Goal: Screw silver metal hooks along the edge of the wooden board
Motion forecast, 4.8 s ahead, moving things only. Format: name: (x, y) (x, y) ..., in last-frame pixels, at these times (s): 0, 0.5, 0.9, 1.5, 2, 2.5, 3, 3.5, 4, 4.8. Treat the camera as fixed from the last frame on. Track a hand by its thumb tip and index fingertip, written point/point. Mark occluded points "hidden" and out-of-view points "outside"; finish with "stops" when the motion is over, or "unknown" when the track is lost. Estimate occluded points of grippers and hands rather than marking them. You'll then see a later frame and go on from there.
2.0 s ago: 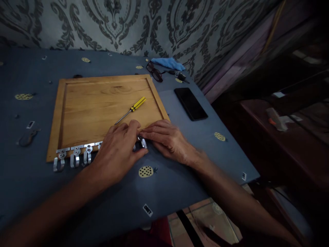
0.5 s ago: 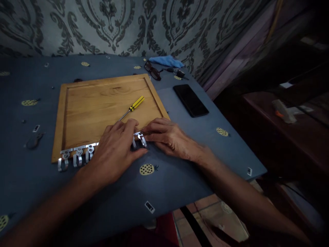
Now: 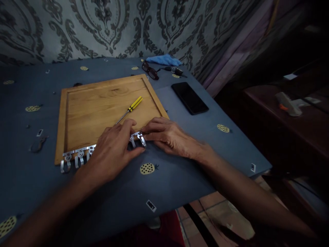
yellow and black screwdriver: (130, 109) (130, 109) (130, 109) (130, 109) (130, 109) (128, 109) (148, 99) (146, 107) (153, 110) (148, 113)
left hand: (140, 147)/(137, 127) (140, 148)/(137, 130) (143, 146)/(137, 130) (142, 145)/(137, 132) (141, 145)/(137, 135) (142, 145)/(136, 133) stops
right hand: (149, 139)/(139, 141) (148, 139)/(139, 142) (148, 139)/(139, 142) (148, 139)/(139, 143) (152, 119)/(141, 118) (141, 109)/(138, 108) (156, 84)/(164, 85) (138, 108)/(146, 109) (152, 100)/(157, 108) (146, 108)/(152, 112)

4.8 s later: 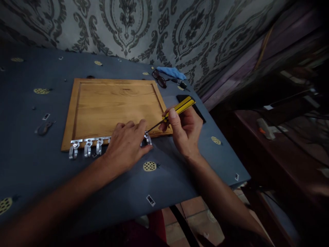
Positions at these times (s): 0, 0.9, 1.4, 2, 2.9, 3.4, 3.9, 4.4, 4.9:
yellow and black screwdriver: (171, 115) (170, 116) (168, 117) (151, 111) (158, 112) (159, 114) (160, 114) (163, 108) (165, 106)
right hand: (169, 109)/(167, 115) (169, 111)/(168, 116) (163, 115)/(164, 115) (141, 117)/(150, 115) (151, 114)/(158, 109) (153, 116)/(150, 111) (154, 116)/(151, 114) (157, 112)/(153, 110) (159, 106)/(158, 106)

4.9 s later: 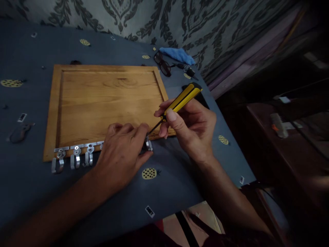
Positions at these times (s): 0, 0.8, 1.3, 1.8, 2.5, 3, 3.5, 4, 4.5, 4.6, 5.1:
yellow and black screwdriver: (171, 111) (166, 114) (166, 115) (169, 113) (169, 114) (165, 117) (161, 117) (156, 120) (162, 124) (168, 119) (168, 119)
right hand: (163, 111)/(160, 108) (155, 116)/(154, 116) (156, 117)/(154, 117) (159, 115)/(158, 114) (159, 115)/(159, 113) (159, 122)/(155, 108) (146, 125)/(159, 114) (138, 129)/(155, 116) (152, 127)/(169, 119) (159, 118)/(173, 113) (160, 119)/(171, 117)

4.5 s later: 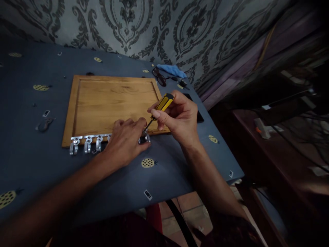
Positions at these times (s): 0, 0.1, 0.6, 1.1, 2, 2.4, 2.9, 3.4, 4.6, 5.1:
yellow and black screwdriver: (157, 112) (161, 109) (161, 110) (160, 110) (160, 110) (164, 109) (161, 110) (160, 111) stops
right hand: (150, 111)/(162, 111) (155, 105)/(165, 107) (156, 107)/(164, 110) (154, 108)/(160, 110) (155, 107)/(159, 108) (161, 104)/(163, 106) (155, 108)/(160, 109) (153, 110)/(159, 108) stops

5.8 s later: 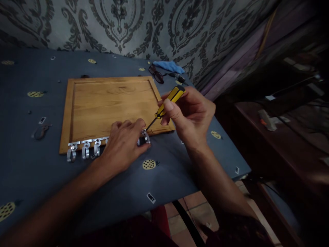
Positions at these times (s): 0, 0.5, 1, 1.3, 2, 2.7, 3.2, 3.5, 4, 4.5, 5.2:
yellow and black screwdriver: (163, 108) (158, 109) (158, 110) (158, 111) (157, 113) (162, 110) (158, 111) (154, 112) (156, 114) (156, 115) (160, 111)
right hand: (161, 103)/(161, 105) (154, 104)/(160, 109) (153, 106)/(158, 108) (150, 109)/(159, 109) (152, 113)/(157, 109) (156, 107)/(167, 106) (147, 112)/(161, 110) (151, 113)/(153, 110) (147, 112)/(161, 113) (147, 113)/(162, 114) (152, 106)/(169, 109)

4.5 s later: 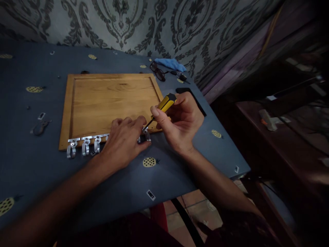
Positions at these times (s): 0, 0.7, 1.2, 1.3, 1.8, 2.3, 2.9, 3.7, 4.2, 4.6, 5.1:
right hand: (150, 109)/(164, 111) (154, 102)/(171, 106) (153, 106)/(169, 106) (150, 107)/(168, 107) (144, 115)/(162, 116) (155, 101)/(153, 102) (150, 106)/(166, 110) (152, 103)/(168, 111) (154, 105)/(170, 108) (149, 106)/(170, 110) (145, 113)/(163, 114)

